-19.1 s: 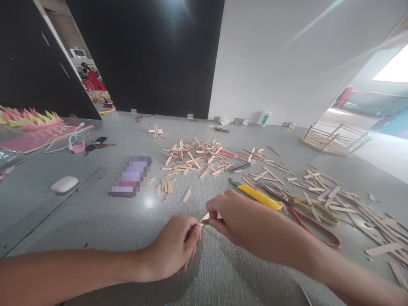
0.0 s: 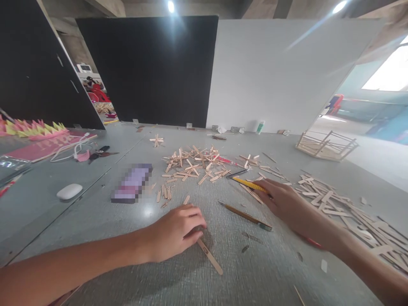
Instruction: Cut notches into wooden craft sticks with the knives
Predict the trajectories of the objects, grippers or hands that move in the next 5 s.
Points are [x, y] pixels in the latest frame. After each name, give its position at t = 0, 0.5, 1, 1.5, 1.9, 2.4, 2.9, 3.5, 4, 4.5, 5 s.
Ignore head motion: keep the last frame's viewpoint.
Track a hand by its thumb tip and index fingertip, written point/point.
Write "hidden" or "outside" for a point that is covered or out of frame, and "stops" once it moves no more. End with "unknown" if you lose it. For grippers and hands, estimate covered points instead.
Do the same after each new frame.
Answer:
wooden craft stick: [208, 253] [208, 250] [216, 252] [219, 246] stops
yellow utility knife: [254, 186] [251, 210] [261, 217] [256, 234] [251, 238] [248, 243] [245, 251] [248, 247] [246, 249] [247, 250] [247, 246]
left hand: [201, 232]/[207, 234] [203, 303]/[217, 265] [201, 300]/[225, 265] [210, 292]/[228, 250] [213, 288]/[228, 249] [213, 289]/[230, 257] [214, 291]/[222, 268] [213, 290]/[225, 265] [213, 290]/[221, 269] stops
right hand: [257, 187]/[253, 187] [245, 203]/[248, 205] [231, 215]/[230, 218] [219, 231]/[226, 243] [217, 233]/[223, 245] [217, 230]/[228, 247] [215, 232]/[229, 250] [216, 229]/[230, 250] [215, 230]/[229, 248] [216, 231]/[231, 251] [215, 228]/[228, 247]

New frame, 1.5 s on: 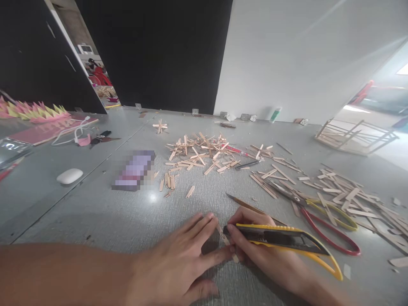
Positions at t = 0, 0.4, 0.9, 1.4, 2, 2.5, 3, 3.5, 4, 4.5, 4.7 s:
yellow utility knife: [280, 239] [281, 247] [281, 253] [277, 260] [282, 257] [279, 258] [282, 258] [280, 255] [279, 266] [281, 255] [280, 260]
left hand: [215, 290]/[238, 247] [220, 288]/[237, 247] [220, 288]/[240, 256] [220, 289]/[229, 265] [219, 289]/[233, 263] [219, 289]/[229, 266] [220, 288]/[227, 266] [220, 290]/[228, 266] [222, 293]/[227, 266] [221, 293]/[228, 266] [221, 293]/[230, 265]
right hand: [228, 227]/[235, 239] [226, 228]/[231, 241] [226, 225]/[237, 245] [223, 228]/[239, 249] [225, 225]/[240, 247] [224, 226]/[239, 246] [225, 227]/[241, 249] [223, 224]/[237, 244] stops

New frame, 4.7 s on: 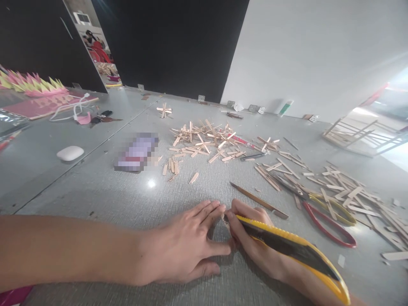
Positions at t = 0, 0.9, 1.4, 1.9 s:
wooden craft stick: [228, 227] [216, 224] [217, 225] [228, 229]
yellow utility knife: [285, 247] [295, 238] [291, 239] [290, 243]
left hand: [222, 272]/[231, 248] [210, 256]/[216, 228] [202, 249]/[210, 227] [218, 265]/[233, 236]
right hand: [228, 211]/[239, 232] [238, 206]/[239, 222] [237, 207]/[237, 221] [234, 216]/[235, 226]

